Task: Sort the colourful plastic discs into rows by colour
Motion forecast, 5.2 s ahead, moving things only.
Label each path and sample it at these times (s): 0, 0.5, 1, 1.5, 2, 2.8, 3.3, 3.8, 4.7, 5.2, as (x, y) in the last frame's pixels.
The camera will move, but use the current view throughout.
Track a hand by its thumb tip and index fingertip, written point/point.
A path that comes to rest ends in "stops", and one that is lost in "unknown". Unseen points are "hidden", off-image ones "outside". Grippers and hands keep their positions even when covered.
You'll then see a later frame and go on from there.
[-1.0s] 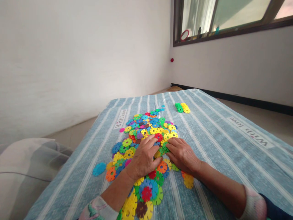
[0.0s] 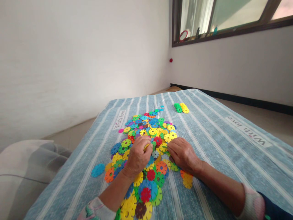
green plastic disc: (153, 145) (163, 149) (164, 153) (163, 152) (163, 152) (176, 127) (178, 109) stops
yellow plastic disc: (147, 146) (153, 148) (153, 152) (155, 152) (154, 153) (153, 153) (155, 155) (155, 154) hidden hidden
left hand: (151, 143)/(152, 147) (159, 148)/(160, 151) (161, 152)/(162, 154) (161, 154)/(162, 153) (161, 154)/(160, 156) (158, 153)/(159, 156) (158, 154)/(158, 160) stops
right hand: (170, 148)/(169, 154) (168, 148)/(167, 153) (166, 152)/(166, 157) (165, 152)/(167, 157) (166, 154)/(168, 158) (178, 128)/(176, 129) (181, 109)/(179, 109) (181, 109)/(178, 106) (180, 112)/(179, 110) (177, 113)/(178, 110)

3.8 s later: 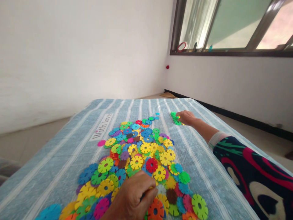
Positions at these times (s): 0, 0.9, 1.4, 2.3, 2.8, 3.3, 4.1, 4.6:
yellow plastic disc: (150, 188) hidden hidden hidden hidden hidden hidden outside
left hand: (154, 186)/(153, 198) (155, 186)/(153, 198) (155, 186)/(154, 196) (153, 184)/(152, 190) (154, 185)/(152, 194) (154, 188)/(152, 196) (148, 188)/(146, 195) outside/(146, 216)
right hand: (179, 120)/(176, 116) (179, 124)/(177, 121) (175, 125)/(176, 121) (179, 158)/(181, 163) (182, 160)/(184, 166) (184, 162)/(185, 168) (184, 163)/(184, 167) (185, 164)/(185, 169)

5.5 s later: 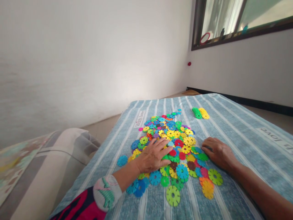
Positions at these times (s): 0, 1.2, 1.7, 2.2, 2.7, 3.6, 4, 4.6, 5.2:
left hand: (170, 164)/(172, 150) (155, 150)/(156, 145) (152, 146)/(155, 144) (150, 146)/(154, 141) (148, 146)/(152, 141) (145, 151)/(147, 147) (144, 155)/(148, 150) (141, 144)/(135, 153) (142, 145)/(143, 147)

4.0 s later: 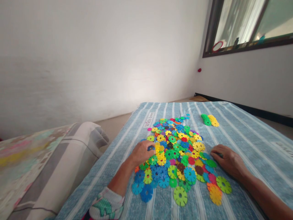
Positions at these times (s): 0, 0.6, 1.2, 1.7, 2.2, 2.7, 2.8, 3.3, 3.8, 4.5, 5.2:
yellow plastic disc: hidden hidden hidden hidden hidden hidden hidden (160, 155) (160, 155) (166, 156) (168, 156)
left hand: (154, 152)/(157, 148) (151, 141)/(146, 149) (152, 143)/(152, 145) unknown
right hand: (211, 153)/(211, 156) (211, 154)/(211, 157) (211, 154)/(211, 156) (212, 154)/(211, 156) (212, 154)/(211, 156) (212, 154)/(211, 156) (212, 154)/(211, 156) (180, 160)/(177, 160) (171, 160)/(168, 163) stops

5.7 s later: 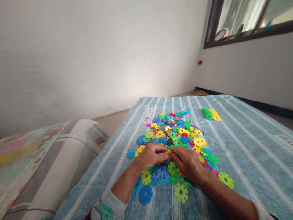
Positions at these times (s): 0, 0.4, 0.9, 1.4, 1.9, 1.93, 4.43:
yellow plastic disc: (168, 152) (170, 152) (171, 148) (172, 148) (205, 120) (208, 119) (216, 117)
left hand: (170, 157)/(171, 157) (169, 155)/(172, 157) (168, 151)/(168, 157) (169, 150)/(169, 155) (167, 148)/(166, 146) stops
right hand: (171, 154)/(170, 156) (170, 154)/(169, 156) (169, 152)/(168, 154) (171, 153)/(169, 151) (204, 121)/(205, 120) (207, 120)/(208, 119) (216, 121)/(215, 116)

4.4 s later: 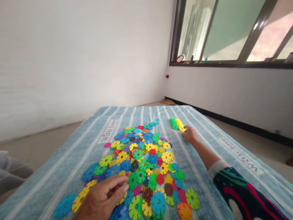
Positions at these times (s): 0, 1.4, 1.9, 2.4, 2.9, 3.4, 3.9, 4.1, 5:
left hand: (128, 187)/(129, 182) (125, 182)/(128, 182) (130, 187)/(133, 180) (129, 187)/(133, 180) (127, 188)/(130, 194) (129, 191)/(127, 203) stops
right hand: (183, 134)/(182, 129) (177, 159)/(173, 156) stops

